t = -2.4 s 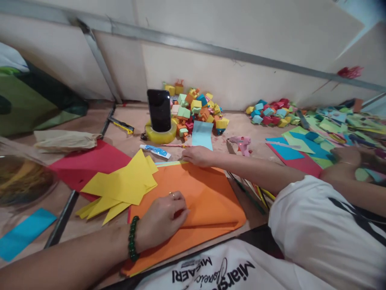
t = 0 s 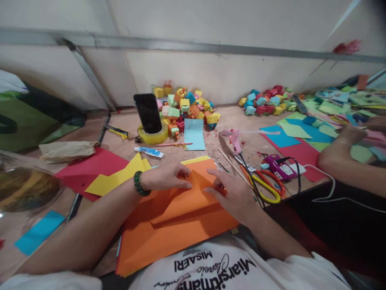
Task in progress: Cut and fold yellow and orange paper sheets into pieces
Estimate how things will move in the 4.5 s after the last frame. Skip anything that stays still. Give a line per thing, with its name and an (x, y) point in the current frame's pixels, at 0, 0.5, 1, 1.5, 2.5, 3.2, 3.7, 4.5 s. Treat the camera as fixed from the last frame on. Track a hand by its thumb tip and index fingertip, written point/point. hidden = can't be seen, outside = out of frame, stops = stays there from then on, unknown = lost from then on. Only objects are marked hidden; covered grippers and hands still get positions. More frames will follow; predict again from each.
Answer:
folded orange paper sheet: (190, 197) (197, 164) (200, 166) (200, 169) (199, 174) (197, 181) (199, 180) (196, 181)
left hand: (193, 185)/(186, 186) (195, 162)/(193, 156) (194, 159)/(190, 159) (195, 162)/(193, 163) (191, 163)/(186, 172) (194, 165)/(189, 171) (198, 166)/(192, 174) (194, 167)/(186, 174)
right hand: (206, 186)/(204, 172) (210, 163)/(209, 144) (204, 163)/(214, 150) (212, 156)/(221, 141) (214, 158)/(221, 148) (223, 155)/(229, 147) (225, 156)/(233, 148) (233, 151)/(242, 140)

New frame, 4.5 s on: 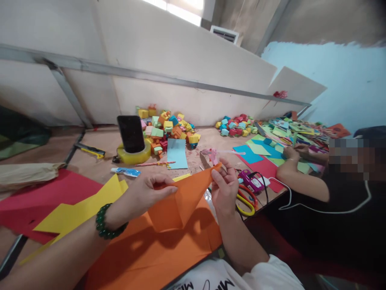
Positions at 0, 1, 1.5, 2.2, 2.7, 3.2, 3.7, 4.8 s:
folded orange paper sheet: (180, 201) (173, 198) (171, 195) (171, 199) (171, 197) (170, 198) (170, 196) (167, 204)
left hand: (178, 187)/(170, 195) (172, 184)/(166, 190) (170, 182)/(164, 188) (172, 184)/(166, 189) (172, 180)/(165, 188) (172, 181)/(165, 190) (173, 180)/(166, 187) (172, 181)/(167, 186)
right hand: (212, 170)/(219, 160) (208, 170)/(218, 159) (206, 170)/(218, 158) (216, 169)/(224, 160) (218, 171)/(228, 161) (221, 168)/(227, 161) (206, 172)/(215, 161) (209, 170)/(218, 158)

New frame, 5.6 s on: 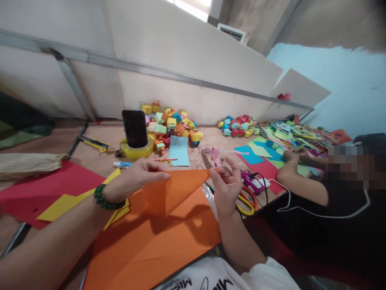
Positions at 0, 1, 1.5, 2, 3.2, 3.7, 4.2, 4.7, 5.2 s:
folded orange paper sheet: (170, 190) (171, 191) (170, 192) (170, 195) (173, 199) (170, 200) (171, 199) (172, 200) (168, 201)
left hand: (174, 176)/(166, 182) (172, 176)/(166, 181) (172, 176)/(164, 182) (172, 177)/(164, 183) (187, 254)/(182, 208) (181, 261)/(174, 217) (181, 266)/(175, 217) (178, 266)/(174, 218) (166, 261)/(160, 223)
right hand: (211, 169)/(224, 159) (219, 169)/(225, 162) (217, 168)/(228, 161) (220, 165)/(229, 159) (181, 188)/(180, 179) (182, 191)/(176, 190) (184, 221)/(184, 221) (207, 215)/(201, 218) (212, 213)/(204, 216)

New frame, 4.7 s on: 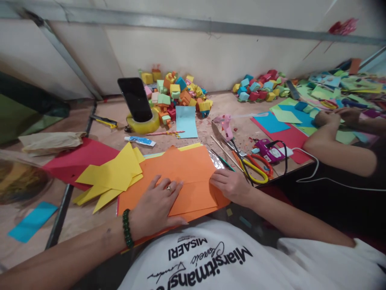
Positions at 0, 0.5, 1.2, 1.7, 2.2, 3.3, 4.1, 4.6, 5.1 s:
folded orange paper sheet: (179, 169) (176, 170) (177, 171) (174, 170) (171, 171) (176, 170) (171, 164) (156, 157) (177, 174)
left hand: (187, 220)/(183, 185) (177, 216)/(170, 188) (175, 216)/(168, 189) (178, 217)/(172, 186) (177, 215)/(169, 187) (175, 216)/(166, 189) (153, 177)/(144, 157) (149, 169)/(140, 180) (153, 178)/(167, 180)
right hand: (214, 182)/(209, 185) (219, 180)/(211, 183) (217, 173)/(209, 175) (184, 176)/(184, 156) (177, 185)/(179, 154) (212, 169)/(205, 161) (189, 169)/(207, 168) (201, 165)/(201, 163) (199, 179)/(189, 182)

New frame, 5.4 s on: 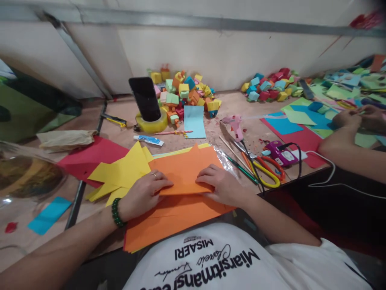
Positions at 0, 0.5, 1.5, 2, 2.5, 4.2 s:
left hand: (160, 186)/(173, 186) (170, 178)/(168, 165) (167, 177)/(163, 155) (167, 177)/(163, 155) (167, 178)/(165, 157) (156, 194)/(168, 191)
right hand: (202, 189)/(197, 184) (201, 173)/(200, 162) (201, 172)/(200, 156) (201, 172)/(201, 156) (201, 172)/(202, 156) (212, 185)/(205, 187)

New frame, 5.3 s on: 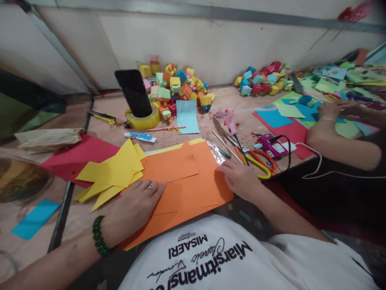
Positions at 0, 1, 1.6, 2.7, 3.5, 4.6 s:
thin green craft knife: (224, 154) (226, 158) (218, 172) (213, 177) stops
left hand: (151, 195)/(164, 187) (184, 178)/(176, 160) (185, 181)/(177, 162) unknown
right hand: (226, 170)/(219, 169) (230, 163)/(229, 162) (218, 172)/(217, 171) (218, 175)/(212, 173) stops

